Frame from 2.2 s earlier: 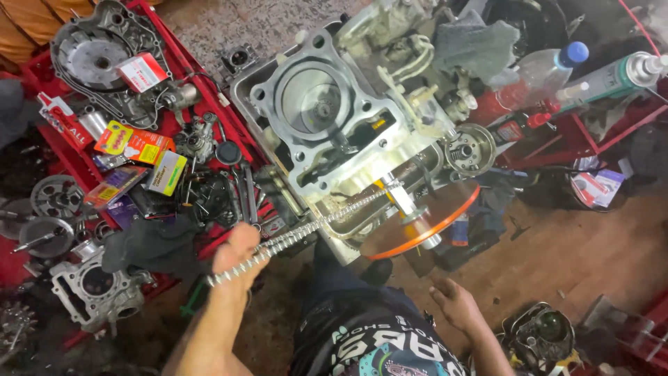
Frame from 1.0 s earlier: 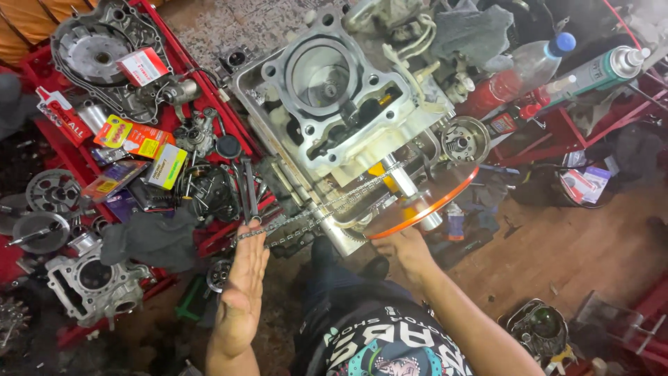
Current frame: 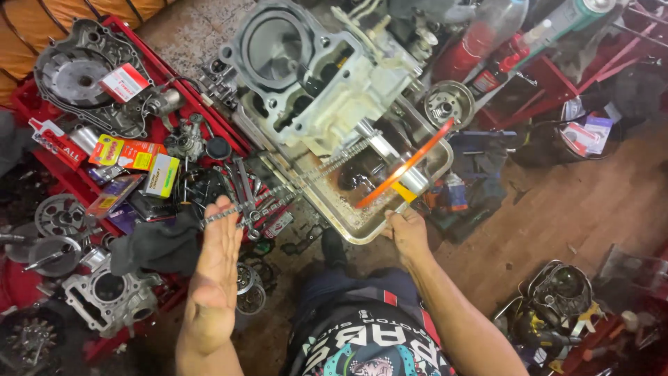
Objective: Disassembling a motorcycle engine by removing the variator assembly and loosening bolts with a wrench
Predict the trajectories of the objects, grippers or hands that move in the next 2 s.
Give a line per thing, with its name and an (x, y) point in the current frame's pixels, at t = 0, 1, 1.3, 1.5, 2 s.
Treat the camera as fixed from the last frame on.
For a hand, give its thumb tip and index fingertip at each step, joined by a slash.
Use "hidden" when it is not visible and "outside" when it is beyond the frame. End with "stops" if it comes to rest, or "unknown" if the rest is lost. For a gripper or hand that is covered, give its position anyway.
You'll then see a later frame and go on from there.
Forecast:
metal timing chain: (284, 190) (282, 193) (292, 191) (294, 198) (329, 194)
rectangular metal drip tray: (350, 172) (390, 219) (405, 256) (412, 276) (460, 302)
yellow-handled paintbrush: (401, 188) (449, 284) (464, 331) (469, 360) outside
left hand: (193, 292)/(209, 217) (207, 248)/(216, 203) (219, 238)/(229, 201) (239, 238)/(251, 199) (306, 217)/(313, 199)
right hand: (385, 211)/(387, 214) (426, 292)/(425, 290) (432, 334)/(431, 335) (439, 366)/(435, 359) outside

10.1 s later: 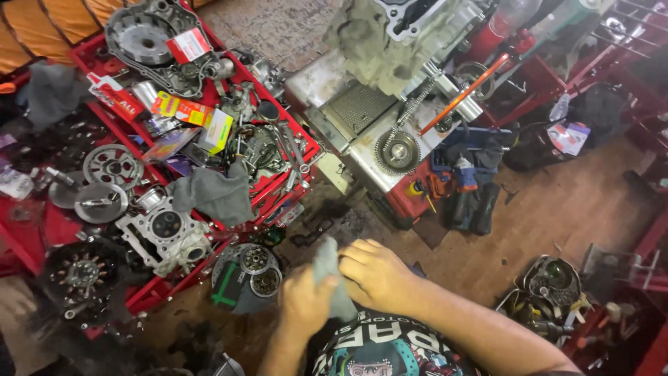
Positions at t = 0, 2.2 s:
grey cloth rag: (332, 277) (458, 213)
left hand: (329, 278)/(323, 278) (449, 228)/(440, 234)
right hand: (342, 279)/(347, 276) (542, 307)/(516, 268)

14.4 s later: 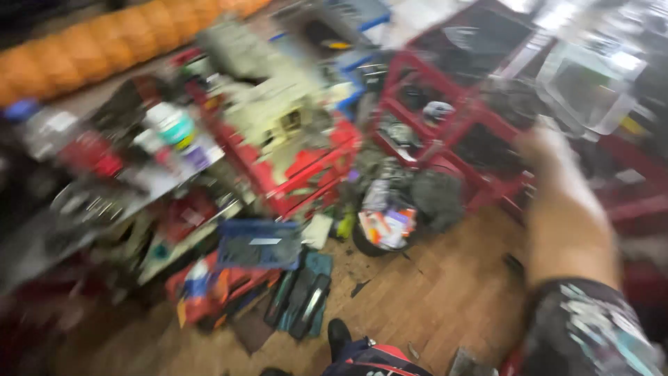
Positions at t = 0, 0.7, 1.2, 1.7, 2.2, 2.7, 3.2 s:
small dark metal tool: hidden hidden (176, 302) (46, 220) outside (8, 265) (26, 245)

